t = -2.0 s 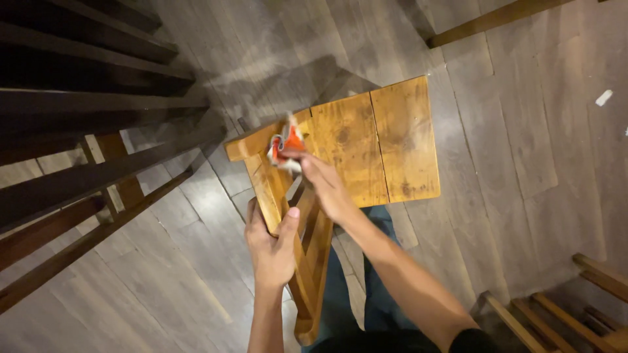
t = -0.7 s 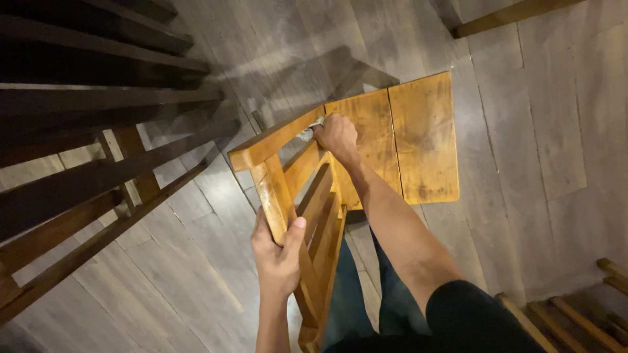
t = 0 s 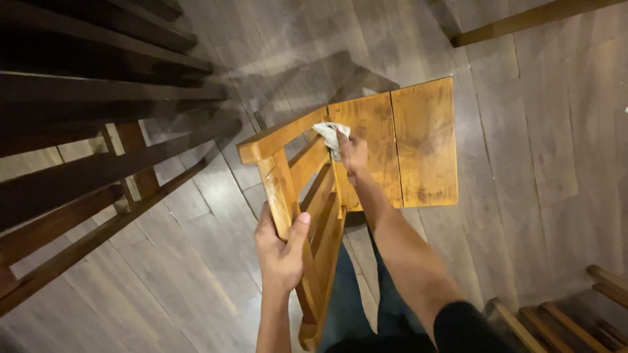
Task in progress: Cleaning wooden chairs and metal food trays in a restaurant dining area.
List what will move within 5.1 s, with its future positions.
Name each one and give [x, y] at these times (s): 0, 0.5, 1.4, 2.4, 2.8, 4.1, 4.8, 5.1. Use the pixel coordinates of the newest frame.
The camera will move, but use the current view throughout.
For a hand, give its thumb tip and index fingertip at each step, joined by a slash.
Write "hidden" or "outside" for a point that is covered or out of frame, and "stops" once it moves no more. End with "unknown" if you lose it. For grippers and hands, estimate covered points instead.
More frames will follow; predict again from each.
orange and white cleaning cloth: [332, 136] [321, 143] [321, 134] [337, 164] [340, 160] [326, 225] [333, 194] [337, 202]
left hand: [303, 214]/[295, 208] [309, 213]/[300, 207] [319, 213]/[309, 198] [321, 216]/[310, 209] [324, 214]/[312, 204] [296, 216]/[289, 198] stops
right hand: [338, 133]/[338, 140] [328, 147]/[329, 140] [328, 127]/[334, 125] [342, 171]/[339, 160] [335, 162]/[337, 147] [326, 230]/[328, 222] [335, 184]/[342, 183] [344, 199]/[350, 196]

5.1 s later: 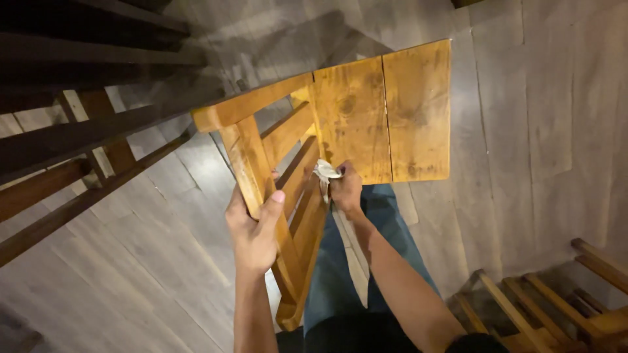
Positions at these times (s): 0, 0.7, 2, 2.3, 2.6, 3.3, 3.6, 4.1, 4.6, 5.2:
wooden chair with slatted back: [319, 149] [322, 147] [352, 143] [362, 144] [359, 147] [363, 138] stops
orange and white cleaning cloth: [326, 176] [331, 193] [376, 205] [422, 247] [462, 277] [524, 272] [602, 235] outside outside outside
left hand: [277, 192]/[268, 174] [284, 190]/[278, 175] [368, 181]/[352, 168] [383, 185]/[341, 156] [370, 183]/[321, 160] [490, 277]/[517, 236] [566, 218]/[574, 192] outside outside [583, 191]/[533, 152]
right hand: [333, 173]/[339, 170] [328, 190]/[338, 184] [379, 201]/[390, 176] [423, 228]/[435, 200] [461, 250]/[471, 221] [490, 253]/[485, 229] [571, 208]/[574, 183] outside outside [491, 130]/[464, 121]

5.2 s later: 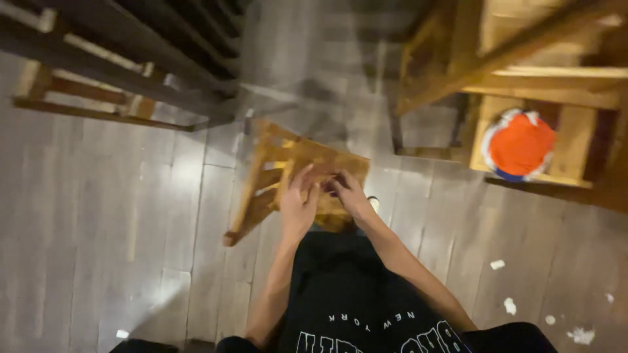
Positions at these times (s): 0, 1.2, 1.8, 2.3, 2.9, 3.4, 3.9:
wooden chair with slatted back: [286, 178] [299, 152] [300, 69] [309, 48] [317, 88] [319, 79] [311, 56]
left hand: [317, 182]/[312, 166] [261, 175]/[254, 154] [297, 92]/[285, 60] [311, 46]/[301, 12] [283, 67]/[287, 70] [291, 58]/[295, 76] [283, 9]/[283, 33]
right hand: [331, 180]/[326, 174] [264, 141]/[265, 139] [306, 54]/[307, 52] [318, 27]/[319, 29] [330, 25]/[331, 39] [328, 10]/[343, 21] outside/[338, 6]

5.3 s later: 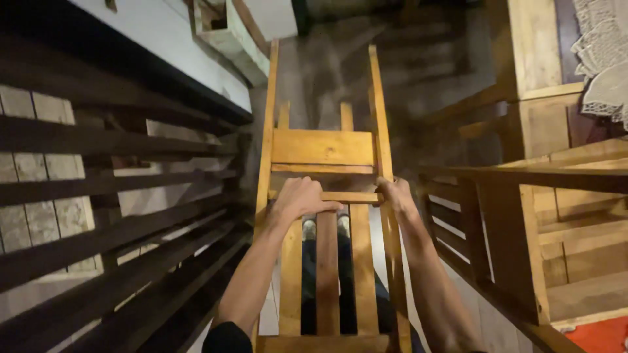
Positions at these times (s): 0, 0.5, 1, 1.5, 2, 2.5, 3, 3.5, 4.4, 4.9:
wooden chair with slatted back: [324, 191] [337, 97] outside outside outside outside outside outside outside [481, 60]
left hand: [343, 210]/[307, 203] [337, 148]/[308, 127] [386, 46]/outside outside outside outside [408, 3]/outside [411, 14]/[418, 11] [433, 27]/[432, 29] [446, 10]/outside
right hand: [379, 180]/[377, 187] [406, 124]/[410, 117] [489, 44]/[508, 34] [550, 7]/[568, 6] [547, 6]/[557, 8] [489, 36]/[513, 33] outside outside outside outside

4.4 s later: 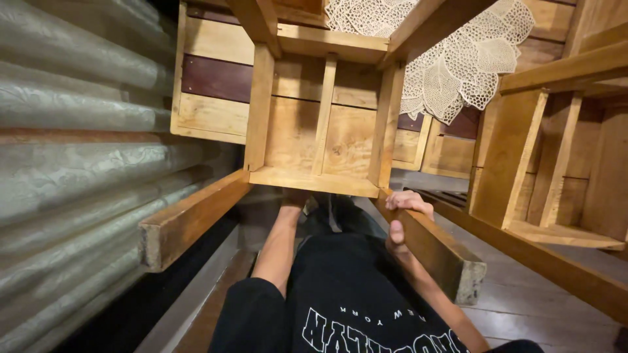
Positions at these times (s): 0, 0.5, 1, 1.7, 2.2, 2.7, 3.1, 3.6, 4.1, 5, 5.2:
wooden chair with slatted back: [322, 127] [372, 193] stops
left hand: [311, 173]/[310, 171] [329, 207]/[323, 186] [360, 259]/[359, 244] [463, 293]/[454, 277] [534, 324]/[524, 310] outside/[618, 307] outside outside outside outside outside
right hand: [393, 222]/[405, 205] [386, 219]/[423, 198] [362, 260]/[367, 238] [463, 291]/[455, 277] [535, 322]/[520, 308] [625, 299]/[609, 282] outside outside outside outside outside

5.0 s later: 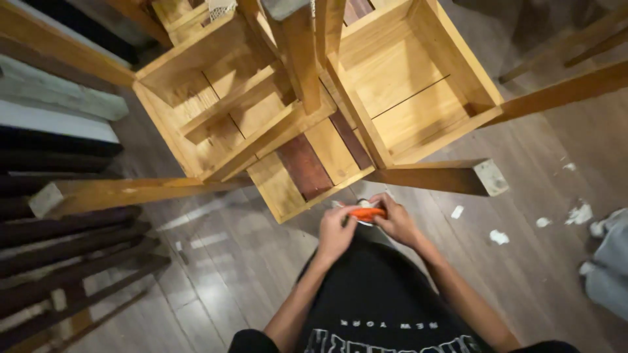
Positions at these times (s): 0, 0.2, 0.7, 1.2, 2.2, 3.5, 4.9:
orange and white cleaning cloth: [365, 213] [376, 222] [484, 195] [624, 141] outside outside outside
left hand: [354, 216]/[354, 207] [374, 226]/[377, 217] [489, 200]/[489, 184] outside outside outside outside
right hand: [375, 216]/[373, 202] [389, 226]/[385, 218] [492, 196]/[486, 196] [627, 140]/[612, 144] outside outside outside

